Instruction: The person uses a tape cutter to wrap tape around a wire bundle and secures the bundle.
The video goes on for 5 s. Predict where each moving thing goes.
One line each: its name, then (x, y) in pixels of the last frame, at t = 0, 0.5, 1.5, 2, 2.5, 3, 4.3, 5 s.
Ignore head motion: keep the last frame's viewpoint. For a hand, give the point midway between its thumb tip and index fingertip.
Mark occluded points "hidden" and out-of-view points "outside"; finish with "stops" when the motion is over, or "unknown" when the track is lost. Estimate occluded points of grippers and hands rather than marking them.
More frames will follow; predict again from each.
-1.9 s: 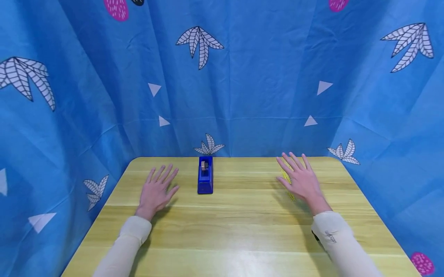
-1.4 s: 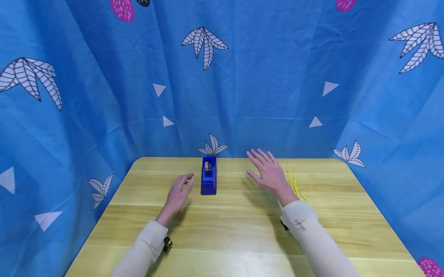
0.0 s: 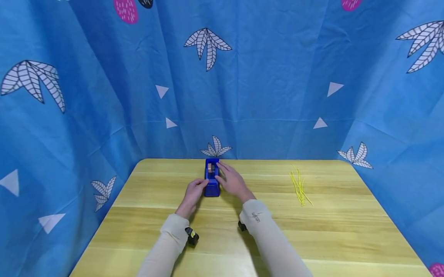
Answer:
left hand: (210, 180) (211, 179) (211, 179) (213, 171) (212, 174) (213, 177) (211, 179) (210, 181)

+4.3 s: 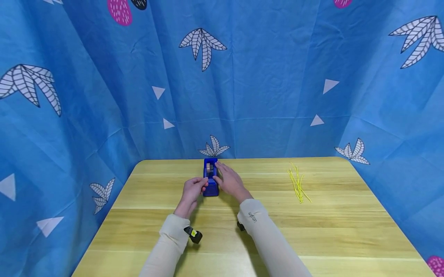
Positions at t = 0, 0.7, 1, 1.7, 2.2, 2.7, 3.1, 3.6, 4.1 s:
strip of clear tape: (208, 174) (208, 175) (208, 176) (207, 178) (207, 180) (207, 182) (207, 185) (207, 189) (208, 192)
left hand: (209, 179) (209, 181) (209, 182) (208, 186) (208, 190) (209, 195) (210, 200) (209, 207) (211, 212)

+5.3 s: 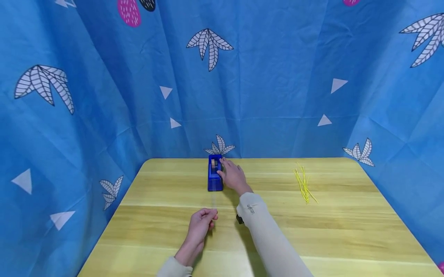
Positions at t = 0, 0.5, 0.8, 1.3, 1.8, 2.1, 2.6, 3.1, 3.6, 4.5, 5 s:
right hand: (220, 164) (220, 164) (221, 164) (221, 164) (221, 165) (221, 164) (238, 163) (275, 164) (309, 172) (302, 182) (298, 183)

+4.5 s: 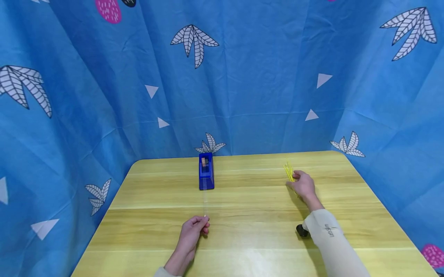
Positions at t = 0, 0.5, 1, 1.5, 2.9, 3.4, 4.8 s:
bundle of yellow wires: (291, 176) (285, 178) (281, 179) (276, 179) (273, 180) (273, 180) (277, 180)
right hand: (292, 176) (288, 178) (286, 179) (284, 180) stops

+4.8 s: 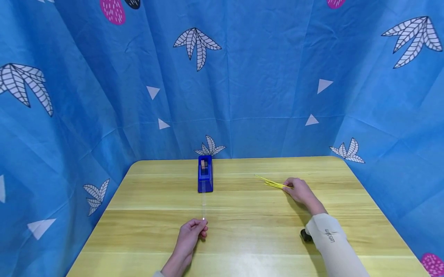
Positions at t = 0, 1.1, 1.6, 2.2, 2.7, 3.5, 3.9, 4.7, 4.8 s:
bundle of yellow wires: (276, 184) (276, 184) (276, 183) (275, 184) (275, 184) (266, 183) (257, 185) (237, 195) (233, 196)
right hand: (284, 187) (282, 186) (282, 189) (282, 189) (281, 187) (273, 187) (265, 189) (247, 197) (244, 199)

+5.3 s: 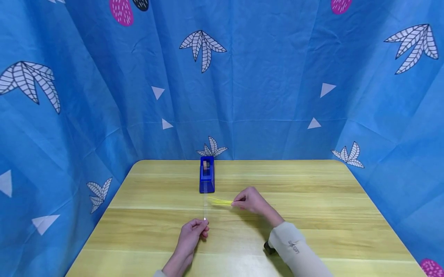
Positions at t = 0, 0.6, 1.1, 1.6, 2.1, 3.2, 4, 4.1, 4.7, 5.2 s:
bundle of yellow wires: (223, 202) (210, 208) (204, 211) (199, 213) stops
left hand: (211, 221) (211, 221) (211, 220) (211, 220) (210, 220) (209, 217) (208, 216) (208, 215) (207, 210) (199, 206)
right hand: (233, 204) (222, 209) (216, 212) (212, 214) stops

